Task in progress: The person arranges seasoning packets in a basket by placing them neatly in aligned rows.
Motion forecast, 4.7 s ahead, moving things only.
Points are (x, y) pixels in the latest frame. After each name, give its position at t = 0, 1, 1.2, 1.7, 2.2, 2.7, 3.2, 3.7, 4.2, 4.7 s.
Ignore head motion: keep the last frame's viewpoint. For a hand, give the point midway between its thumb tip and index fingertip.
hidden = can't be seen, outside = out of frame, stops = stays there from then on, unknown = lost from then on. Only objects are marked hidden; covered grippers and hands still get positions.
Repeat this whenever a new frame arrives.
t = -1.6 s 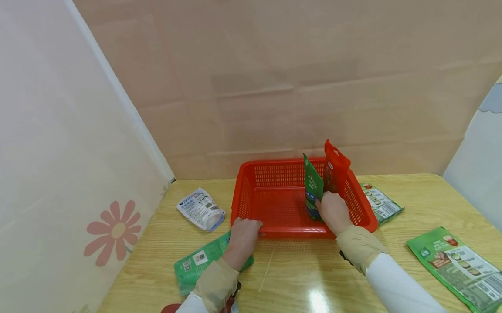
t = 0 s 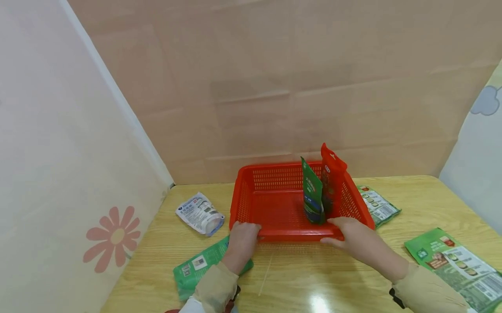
light green salt pouch: (204, 265) (204, 265) (204, 265) (204, 265) (216, 269) (214, 269) (214, 269) (212, 261) (209, 253) (201, 240)
left hand: (265, 239) (268, 241) (267, 237) (226, 242) (211, 261) (206, 269) (203, 270) (203, 261) (202, 262) (196, 250)
right hand: (331, 235) (342, 240) stops

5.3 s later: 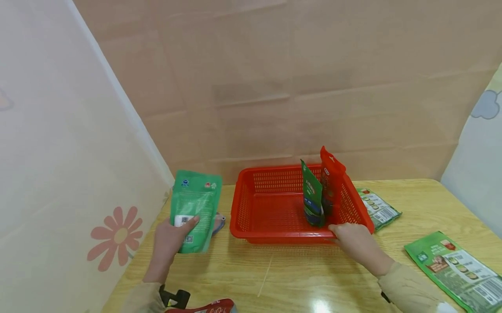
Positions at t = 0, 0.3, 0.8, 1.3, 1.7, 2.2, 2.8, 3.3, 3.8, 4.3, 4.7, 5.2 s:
light green salt pouch: (195, 211) (206, 207) (224, 210) (245, 215) (261, 219) (277, 226) (287, 227) (288, 237) (278, 225) (288, 227) (293, 226) (309, 219)
left hand: (195, 224) (208, 217) (230, 218) (252, 221) (267, 225) (285, 231) (287, 228) (288, 230) (281, 221) (290, 223) (296, 222) (298, 226)
right hand: (339, 243) (335, 245) (332, 242) (330, 232) (311, 240) (294, 256) (301, 259) (308, 267) (309, 251) (309, 256) (315, 249) (322, 240)

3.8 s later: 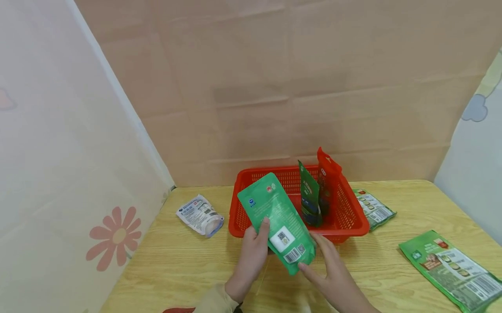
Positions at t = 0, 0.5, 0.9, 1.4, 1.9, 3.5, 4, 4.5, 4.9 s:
light green salt pouch: (277, 223) (286, 225) (292, 224) (307, 218) (309, 212) (327, 243) (328, 245) (325, 231) (321, 198)
left hand: (280, 220) (288, 222) (294, 221) (296, 225) (302, 232) (316, 266) (316, 265) (272, 243) (269, 246)
right hand: (307, 249) (306, 254) (313, 248) (320, 239) (321, 244) unknown

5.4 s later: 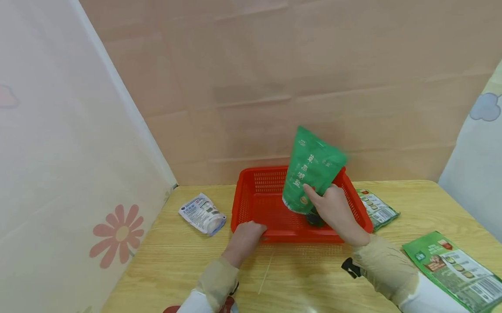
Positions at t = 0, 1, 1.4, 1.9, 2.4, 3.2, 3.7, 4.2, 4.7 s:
light green salt pouch: (311, 170) (296, 187) (295, 188) (293, 190) (294, 192) (296, 191) stops
right hand: (310, 192) (302, 205) (302, 205) (301, 207) (303, 213) (306, 212) (304, 214) (322, 230) (333, 243)

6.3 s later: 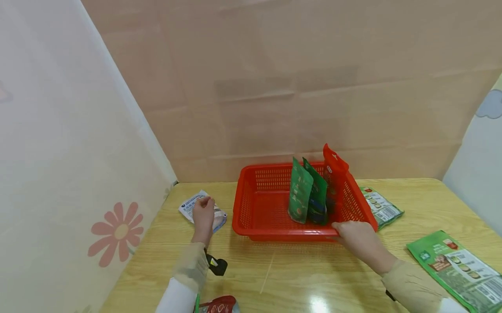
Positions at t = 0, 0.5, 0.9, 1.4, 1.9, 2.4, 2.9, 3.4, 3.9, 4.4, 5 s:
white salt pouch: (199, 210) (203, 211) (204, 212) (204, 208) (198, 199) (195, 187) (226, 189) (263, 199) (288, 203) (322, 223) (329, 225)
left hand: (214, 201) (206, 214) (208, 216) (208, 215) (205, 208) (204, 198) (233, 203) (269, 218) (289, 228) (315, 251) (324, 255)
right hand: (343, 241) (343, 241) (343, 241) (343, 240) (343, 241) (342, 242) (340, 242) (333, 231) (316, 225) (315, 225) (329, 228)

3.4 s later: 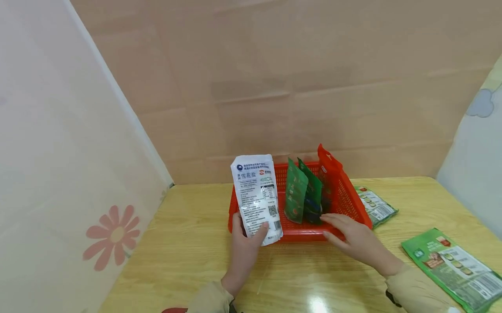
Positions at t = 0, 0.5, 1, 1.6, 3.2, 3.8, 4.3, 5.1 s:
white salt pouch: (257, 199) (281, 202) (315, 222) (322, 224) (288, 226) (294, 227) (306, 213) (288, 209)
left hand: (264, 218) (284, 228) (310, 250) (319, 254) (272, 217) (277, 216) (279, 212) (307, 221)
right hand: (328, 230) (310, 224) (309, 225) (323, 227) unknown

